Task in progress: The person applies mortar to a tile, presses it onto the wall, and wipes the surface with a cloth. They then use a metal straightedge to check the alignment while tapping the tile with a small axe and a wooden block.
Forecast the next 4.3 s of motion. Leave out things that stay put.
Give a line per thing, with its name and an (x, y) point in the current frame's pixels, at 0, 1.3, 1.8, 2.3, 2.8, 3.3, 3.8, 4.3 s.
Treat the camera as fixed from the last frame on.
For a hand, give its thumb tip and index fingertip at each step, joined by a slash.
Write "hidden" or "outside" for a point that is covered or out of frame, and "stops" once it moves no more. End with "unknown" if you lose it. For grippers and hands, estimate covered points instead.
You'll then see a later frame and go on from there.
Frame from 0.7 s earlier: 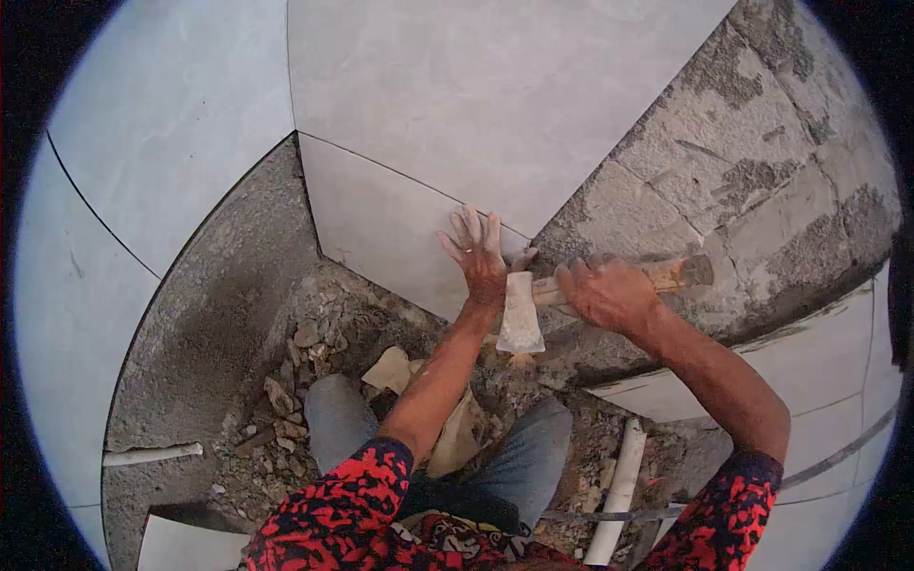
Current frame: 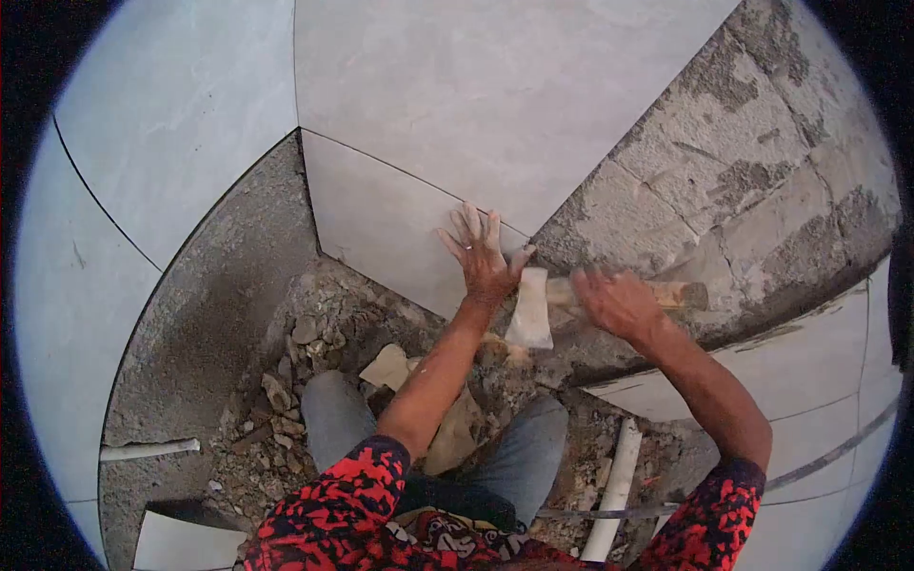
small axe with wooden handle: (597, 294) (585, 283) (619, 335) (601, 351) (600, 352) (595, 353) (588, 352) (615, 366)
left hand: (529, 248)/(492, 212) (514, 243)/(491, 214) (520, 256)/(494, 212) (530, 239)/(516, 178) stops
right hand: (586, 298)/(580, 273) (585, 289)/(579, 262) (644, 343)/(626, 333) (604, 361)/(615, 355) (598, 366)/(611, 359) (590, 362)/(601, 352) (582, 356)/(596, 347) (615, 375)/(631, 364)

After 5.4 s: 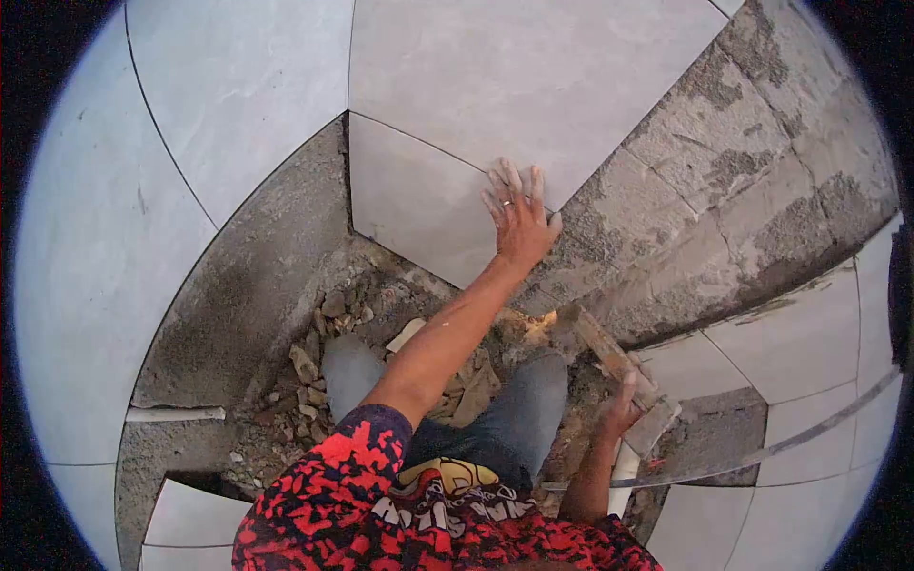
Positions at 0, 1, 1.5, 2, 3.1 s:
small axe with wooden handle: (626, 374) (570, 354) (547, 322) (541, 343) (444, 344)
left hand: (556, 216)/(533, 167) (515, 216)/(520, 174) (501, 220)/(515, 178) (491, 220)/(514, 179) (108, 162)/(111, 127)
right hand: (624, 375)/(636, 362) (559, 365)/(561, 350) (544, 342)/(530, 329) (536, 352)/(525, 336) (449, 346)/(440, 333)

